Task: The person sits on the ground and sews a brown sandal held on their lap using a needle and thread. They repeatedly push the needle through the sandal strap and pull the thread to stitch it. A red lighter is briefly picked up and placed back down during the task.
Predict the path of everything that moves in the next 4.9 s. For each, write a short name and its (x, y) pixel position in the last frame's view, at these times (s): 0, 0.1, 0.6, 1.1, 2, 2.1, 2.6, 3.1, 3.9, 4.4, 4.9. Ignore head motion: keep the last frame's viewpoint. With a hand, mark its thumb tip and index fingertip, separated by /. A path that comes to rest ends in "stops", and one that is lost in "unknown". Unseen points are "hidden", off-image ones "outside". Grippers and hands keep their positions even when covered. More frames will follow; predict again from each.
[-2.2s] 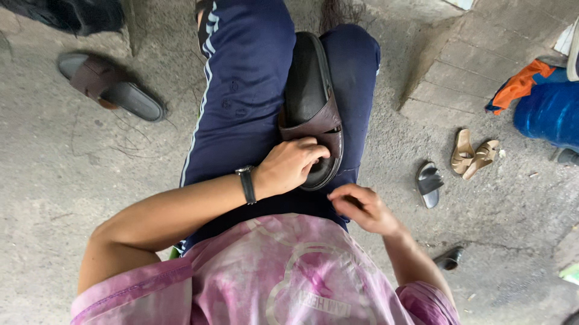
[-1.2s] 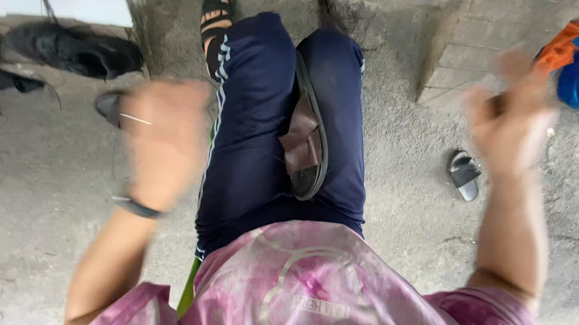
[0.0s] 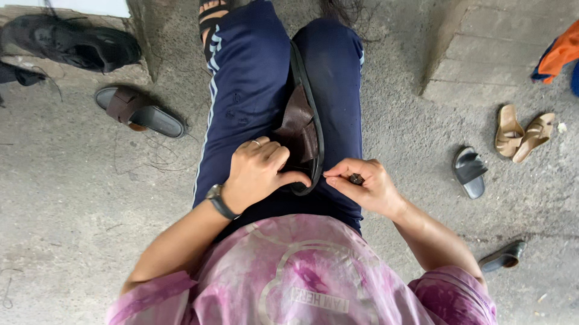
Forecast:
sewing awl with dark handle: (354, 179) (355, 179) (356, 177) (354, 180) (345, 171) (343, 170) (343, 169) (344, 168) (341, 167) (330, 166) (331, 170)
left hand: (312, 182)/(277, 168) (298, 177)/(273, 173) (270, 162)/(270, 131) (308, 176)/(305, 174) (290, 172)/(283, 117) (313, 195)/(304, 125) (314, 191)/(309, 128) (321, 189)/(325, 131) (307, 172)/(302, 175) (310, 177)/(316, 173) (316, 177)/(325, 172)
right hand: (331, 180)/(328, 175) (332, 181)/(330, 175) (335, 179)/(332, 174) (330, 179)/(324, 172) (341, 185)/(331, 165) (339, 179)/(324, 163) (341, 176)/(322, 164) (340, 175)/(325, 159) (338, 174)/(342, 160) (331, 172)/(329, 163) (329, 175)/(327, 166)

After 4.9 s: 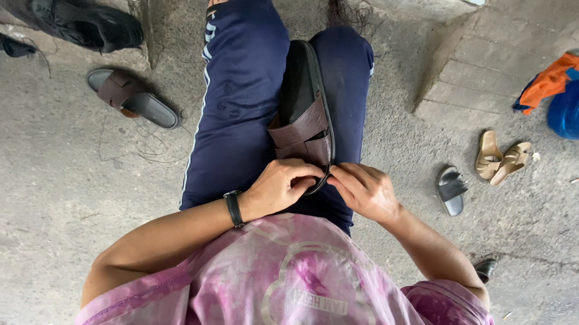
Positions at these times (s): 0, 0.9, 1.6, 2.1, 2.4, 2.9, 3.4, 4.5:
brown slide sandal with black sole: (305, 117) (310, 121) (310, 120) (310, 123) (310, 124) (313, 131) (310, 128) (304, 122)
sewing awl with dark handle: (332, 173) (352, 200) (359, 198) (372, 203) (402, 150) (464, 120) (362, 185) (325, 181)
left hand: (317, 179)/(326, 175) (317, 183)/(320, 166) (318, 181)/(321, 163) (316, 174)/(315, 173) (310, 174)/(306, 177) (220, 122)/(217, 94) (297, 167)/(312, 169) (214, 116)/(197, 83)
right hand: (330, 178)/(329, 169) (343, 204)/(332, 192) (337, 190)/(336, 190) (355, 209)/(350, 213) (401, 134)/(397, 135) (449, 99)/(460, 80) (338, 184)/(335, 177) (303, 187)/(317, 157)

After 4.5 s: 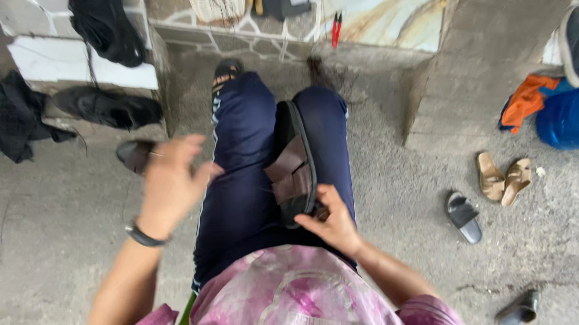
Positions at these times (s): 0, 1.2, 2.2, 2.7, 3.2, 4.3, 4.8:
brown slide sandal with black sole: (294, 164) (297, 163) (295, 161) (296, 153) (298, 148) (296, 152) (295, 163)
sewing awl with dark handle: (320, 213) (353, 221) (337, 208) (339, 211) (323, 205) (333, 209) (325, 213)
left hand: (217, 167)/(204, 143) (301, 228)/(297, 170) (301, 229)/(291, 159) (306, 229)/(304, 157) (307, 230)/(311, 156) (312, 231)/(306, 158) (306, 225)/(308, 211)
right hand: (300, 221)/(310, 193) (333, 222)/(339, 200) (332, 213)/(316, 203) (339, 213)/(319, 201) (324, 212)/(320, 199) (335, 221)/(321, 204) (323, 224)/(326, 212)

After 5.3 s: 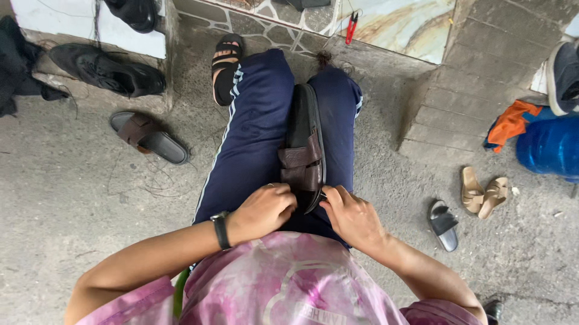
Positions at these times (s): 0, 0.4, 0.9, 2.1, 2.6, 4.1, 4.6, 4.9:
sewing awl with dark handle: (324, 194) (322, 197) (322, 197) (364, 204) (352, 210) (346, 199) (343, 198) (348, 200)
left hand: (294, 210)/(290, 211) (307, 204)/(310, 201) (301, 203)/(304, 199) (306, 196)/(312, 185) (312, 189)/(318, 186) (291, 202)/(282, 200) (300, 180)/(304, 183) (307, 202)/(299, 196)
right hand: (324, 203)/(325, 192) (325, 201)/(324, 191) (326, 200)/(324, 191) (368, 212)/(344, 200) (336, 205)/(334, 200) (330, 209)/(329, 176) (324, 199)/(321, 194) (326, 201)/(322, 199)

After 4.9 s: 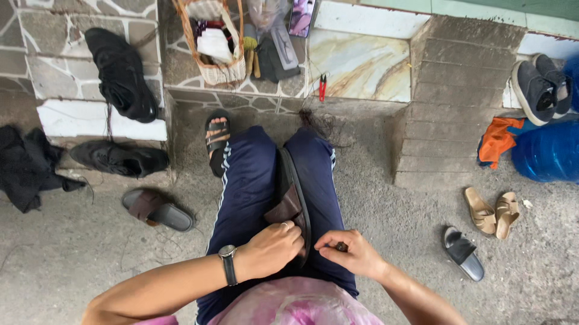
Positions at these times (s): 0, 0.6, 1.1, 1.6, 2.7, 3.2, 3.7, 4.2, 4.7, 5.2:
brown slide sandal with black sole: (289, 204) (292, 203) (292, 203) (293, 204) (284, 199) (281, 201) (279, 203) (293, 202) (289, 207) (287, 189)
sewing awl with dark handle: (339, 246) (333, 243) (337, 245) (336, 243) (325, 89) hidden hidden hidden (381, 210) (381, 234)
red thread snips: (322, 88) (322, 88) (322, 88) (322, 88) (322, 88) (320, 89) (347, 160) (354, 172) (370, 194) (372, 224)
left hand: (303, 254)/(294, 249) (306, 262)/(282, 250) (308, 260)/(282, 250) (309, 258)/(280, 250) (304, 241)/(285, 252) unknown
right hand: (319, 251)/(315, 249) (314, 250)/(311, 249) (318, 250)/(315, 249) (318, 247)/(315, 247) (316, 90)/(316, 87) (313, 99)/(323, 91) (346, 162)/(344, 166) (353, 177)/(353, 169) (365, 201)/(372, 186) (365, 230)/(369, 211)

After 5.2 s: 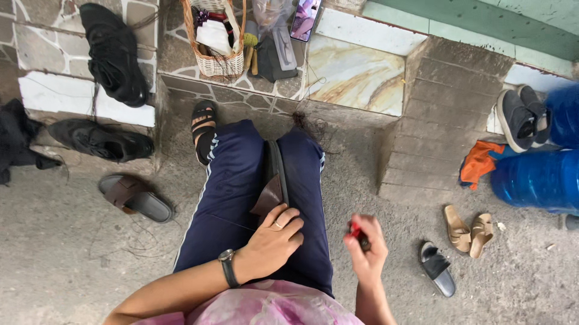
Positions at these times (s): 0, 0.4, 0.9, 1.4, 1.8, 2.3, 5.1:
brown slide sandal with black sole: (274, 190) (274, 188) (272, 192) (272, 193) (272, 193) (272, 194) (310, 167)
sewing awl with dark handle: (364, 242) (328, 254) (312, 248) (307, 237) (306, 242) (303, 242) hidden
red thread snips: (356, 231) (314, 252) (304, 256) (304, 245) (300, 241) (296, 240) hidden
left hand: (297, 240)/(296, 240) (291, 232)/(295, 231) (289, 243)/(289, 245) (277, 232)/(280, 238) (277, 236)/(282, 239) (279, 238)/(284, 242) (353, 225)/(359, 210)
right hand: (348, 237)/(354, 218) (309, 261)/(309, 241) (299, 265)/(299, 245) (300, 249)/(306, 235) (293, 243)/(299, 230) (290, 242)/(296, 232) (339, 183)/(358, 165)

